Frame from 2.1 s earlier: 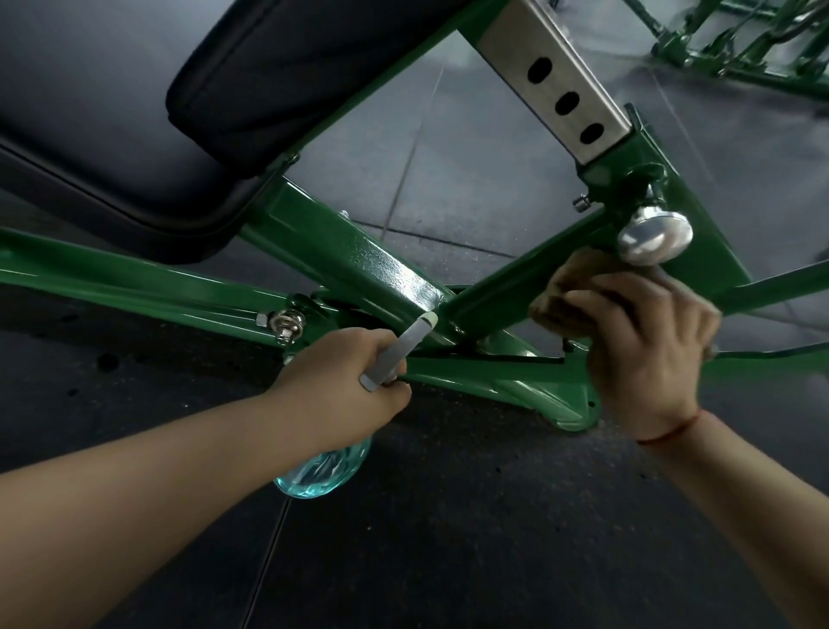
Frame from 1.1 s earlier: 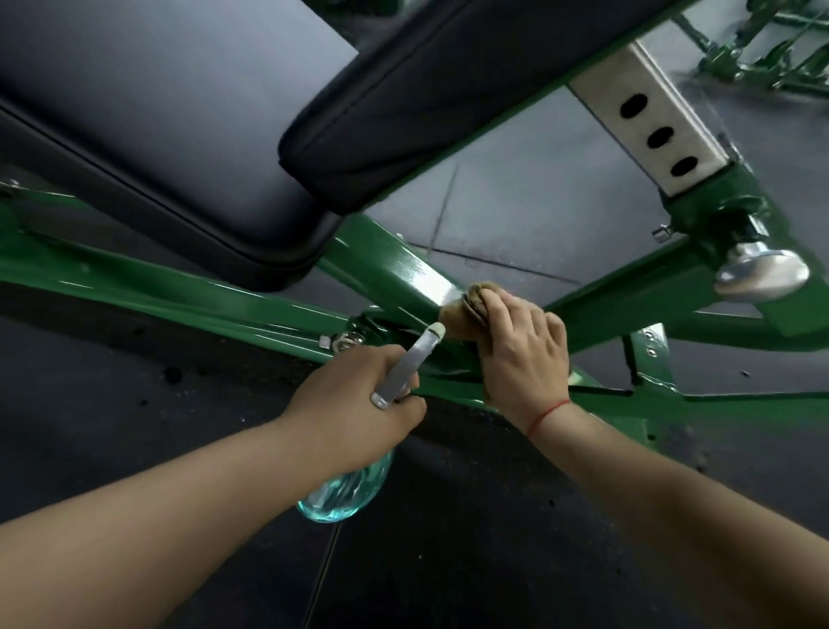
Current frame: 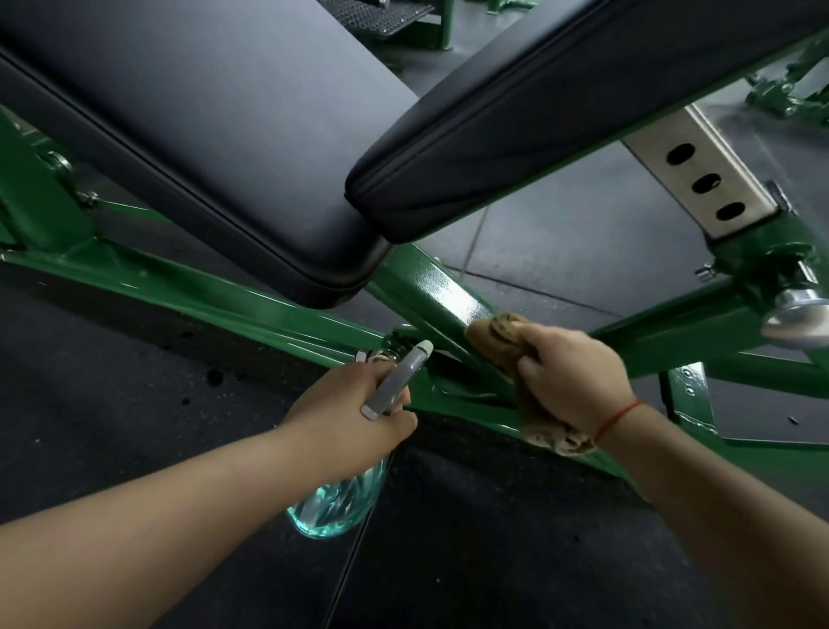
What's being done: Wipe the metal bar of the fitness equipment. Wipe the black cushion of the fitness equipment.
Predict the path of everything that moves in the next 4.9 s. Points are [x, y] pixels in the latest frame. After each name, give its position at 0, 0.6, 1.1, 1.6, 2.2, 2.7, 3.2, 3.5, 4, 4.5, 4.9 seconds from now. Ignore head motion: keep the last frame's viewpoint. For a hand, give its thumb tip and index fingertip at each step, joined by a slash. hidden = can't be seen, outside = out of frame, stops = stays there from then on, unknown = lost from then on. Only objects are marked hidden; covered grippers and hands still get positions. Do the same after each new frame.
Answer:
teal spray bottle with grey trigger head: [360, 450] [352, 443] [361, 453] [336, 449] [300, 450] [310, 424] [165, 429] hidden hidden hidden hidden
brown cleaning cloth: [525, 374] [455, 294] [504, 369] [497, 341] [420, 302] [433, 344] [446, 421] [459, 318] hidden hidden outside
left hand: [415, 407]/[403, 409] [403, 406]/[384, 410] [418, 415]/[404, 415] [391, 415]/[376, 411] [350, 417]/[330, 418] [366, 390]/[347, 391] [283, 374]/[260, 374] [167, 21]/outside unknown
right hand: [522, 353]/[509, 330] [456, 322]/[450, 260] [521, 415]/[495, 351] [498, 329]/[513, 287] [428, 322]/[404, 257] [449, 354]/[402, 323] [449, 407]/[408, 347] [463, 306]/[389, 195] unknown

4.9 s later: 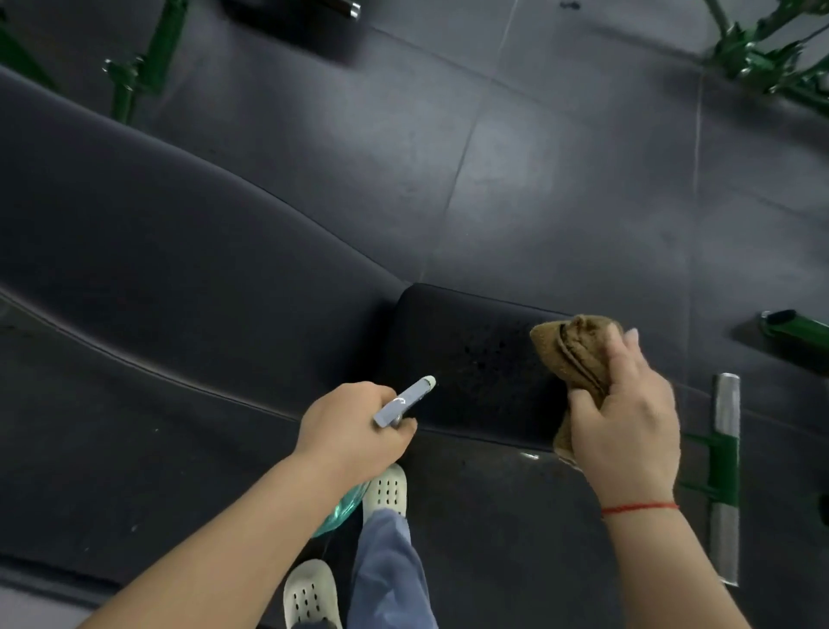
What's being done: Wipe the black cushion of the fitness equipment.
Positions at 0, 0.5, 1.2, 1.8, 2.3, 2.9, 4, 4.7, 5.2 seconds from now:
teal spray bottle with grey trigger head: [370, 451] [356, 399] [368, 393] [371, 381] [398, 383] [398, 416] [286, 431] [279, 411] [268, 369]
brown cleaning cloth: [579, 370] [458, 337] [490, 347] [431, 286] [492, 296] [594, 335] [440, 440] [447, 423] [516, 390]
left hand: [410, 408]/[387, 430] [379, 361]/[367, 381] [389, 358]/[374, 373] [392, 349]/[389, 359] [424, 350]/[420, 361] [438, 386]/[433, 399] [327, 403]/[325, 411] [318, 386]/[315, 381] [295, 360]/[301, 331]
right hand: [580, 395]/[612, 332] [436, 354]/[420, 315] [494, 380]/[457, 364] [406, 284]/[394, 253] [475, 280]/[466, 278] [592, 332]/[609, 287] [442, 423]/[474, 471] [458, 398]/[472, 384] [480, 409]/[491, 362]

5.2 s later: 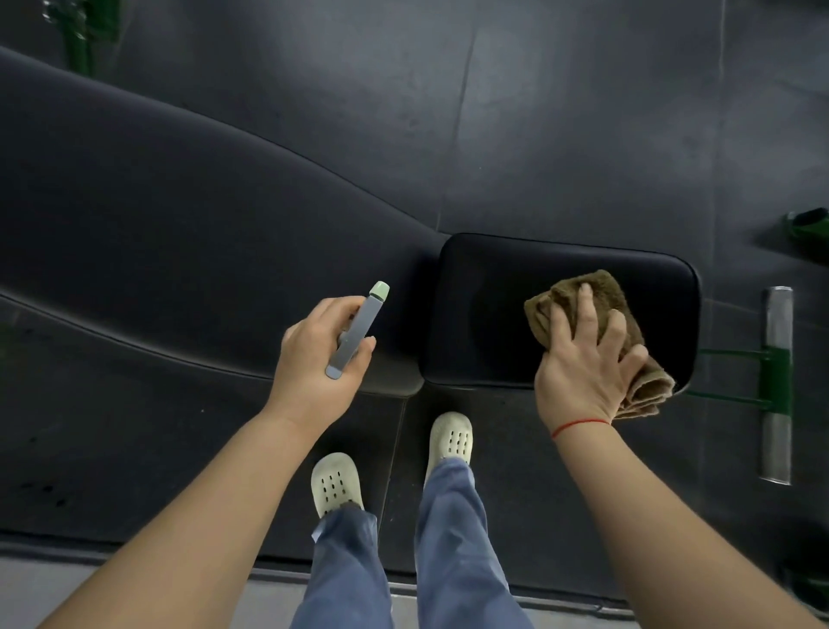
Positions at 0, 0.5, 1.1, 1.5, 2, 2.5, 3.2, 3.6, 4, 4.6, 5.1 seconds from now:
teal spray bottle with grey trigger head: [347, 353] [315, 356] [339, 359] [348, 362] [344, 351] [345, 343] [347, 347] [345, 343] [347, 314] [392, 296] [366, 264]
brown cleaning cloth: [596, 337] [459, 373] [534, 280] [469, 306] [476, 244] [447, 286] [464, 253] [449, 344] [471, 220] [529, 239] [456, 237]
left hand: [373, 340]/[374, 307] [345, 348]/[347, 319] [350, 360]/[358, 319] [358, 369]/[370, 323] [357, 353]/[364, 315] [354, 339]/[358, 302] [355, 346]/[361, 308] [356, 340]/[359, 300] [363, 312]/[367, 273] [414, 294]/[423, 260] [390, 264]/[401, 224]
right hand: [557, 360]/[563, 310] [429, 390]/[408, 366] [505, 299]/[494, 258] [449, 324]/[420, 311] [452, 263]/[442, 250] [425, 303]/[406, 305] [427, 261]/[430, 262] [422, 374]/[406, 369] [459, 221]/[441, 211] [505, 220]/[516, 219] [458, 226]/[458, 206]

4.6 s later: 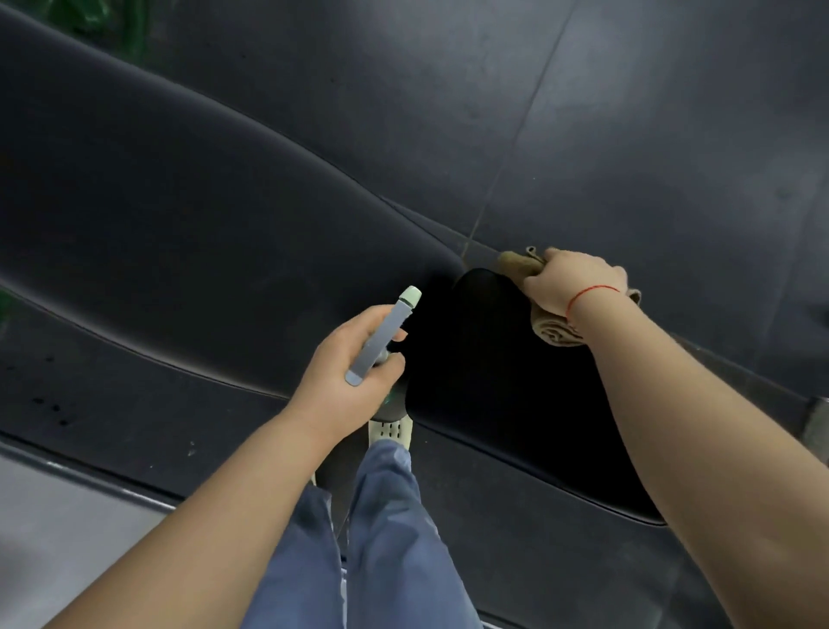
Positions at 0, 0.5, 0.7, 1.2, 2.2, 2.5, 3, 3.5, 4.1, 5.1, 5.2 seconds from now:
teal spray bottle with grey trigger head: [373, 354] [351, 316] [314, 283] [314, 270] [319, 259] [322, 256] [310, 276] [297, 303] [285, 444] [145, 460] [119, 451]
brown cleaning cloth: [551, 298] [469, 283] [431, 272] [411, 262] [419, 250] [416, 291] [374, 378] [392, 307] [371, 438] [296, 402] [281, 375]
left hand: [399, 353]/[414, 324] [378, 319]/[398, 281] [341, 297]/[365, 259] [340, 289]/[356, 268] [344, 276]/[352, 259] [343, 273]/[368, 252] [326, 289]/[349, 278] [318, 315]/[345, 300] [305, 445]/[329, 431] [173, 458]/[199, 438] [153, 453]/[166, 436]
right hand: [528, 273]/[543, 271] [474, 273]/[480, 249] [432, 250]/[443, 247] [423, 233]/[477, 244] [400, 219]/[455, 249] [403, 283]/[449, 284] [363, 381]/[403, 377] [379, 301]/[434, 291] [370, 455]/[405, 409] [282, 408]/[336, 390] [262, 383]/[315, 360]

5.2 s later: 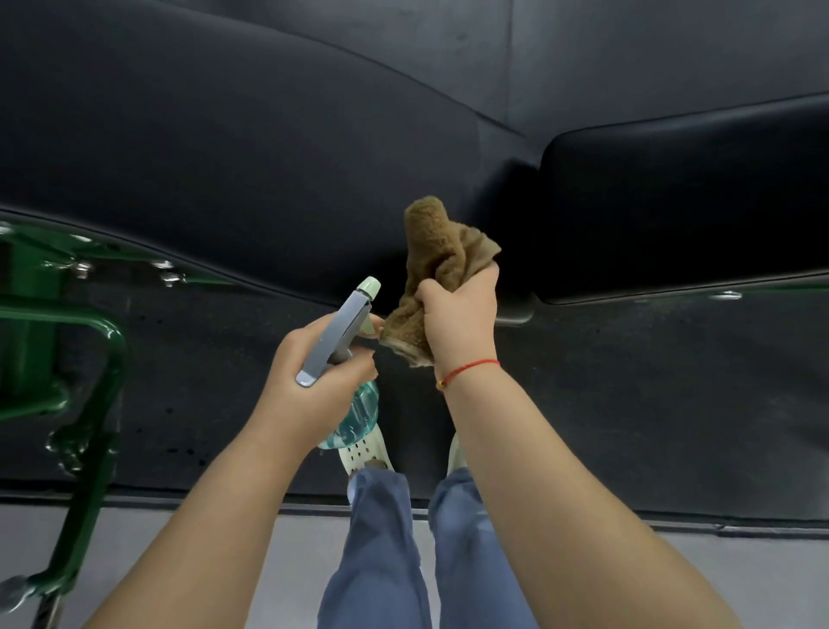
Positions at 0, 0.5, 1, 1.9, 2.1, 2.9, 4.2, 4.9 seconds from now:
teal spray bottle with grey trigger head: [342, 367] [266, 360] [289, 376] [317, 377] [297, 374] [165, 385] [285, 342] [316, 227]
brown cleaning cloth: [438, 275] [387, 263] [402, 288] [505, 338] [449, 338] [409, 337] [487, 289] [480, 216]
left hand: [372, 359]/[374, 345] [285, 352]/[289, 346] [313, 367]/[329, 339] [337, 372]/[349, 344] [314, 370]/[326, 338] [193, 368]/[182, 347] [304, 332]/[305, 315] [339, 193]/[337, 204]
right hand: [427, 285]/[462, 252] [393, 247]/[399, 255] [418, 293]/[418, 281] [483, 327]/[504, 338] [436, 328]/[450, 328] [397, 331]/[410, 337] [486, 281]/[516, 278] [482, 212]/[510, 199]

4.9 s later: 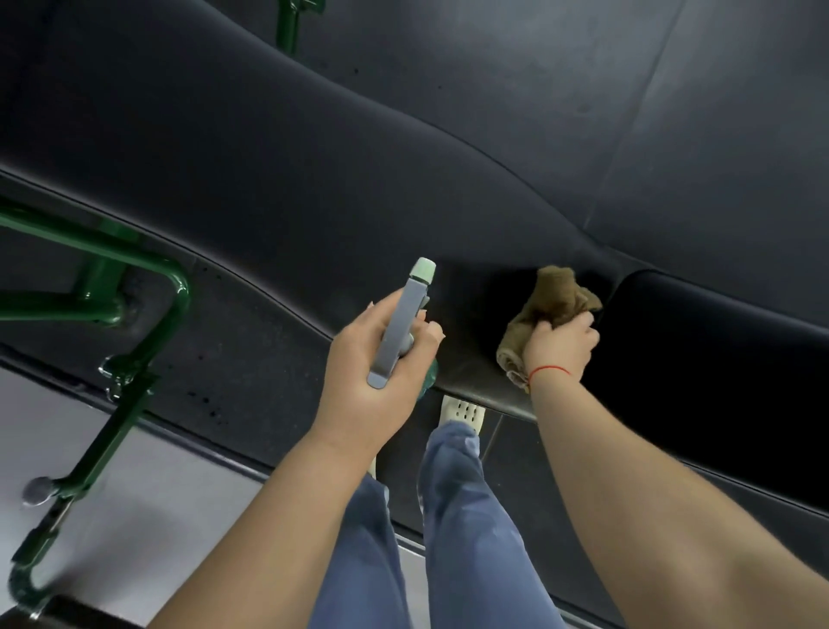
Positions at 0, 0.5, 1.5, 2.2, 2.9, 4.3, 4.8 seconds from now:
teal spray bottle with grey trigger head: [407, 342] [415, 293] [424, 277] [428, 278] [422, 275] [426, 269] [431, 275]
brown cleaning cloth: [544, 322] [487, 268] [498, 225] [475, 145] [609, 250] [603, 271] [572, 298]
left hand: [436, 322]/[430, 327] [444, 263]/[430, 244] [437, 259]/[425, 223] [441, 257]/[431, 216] [451, 243]/[422, 223] [450, 248]/[428, 223] [446, 255]/[435, 234]
right hand: [547, 322]/[577, 315] [491, 303]/[517, 251] [496, 252]/[529, 197] [455, 106]/[473, 119] [596, 224]/[618, 232] [610, 251]/[633, 233] [577, 281]/[617, 271]

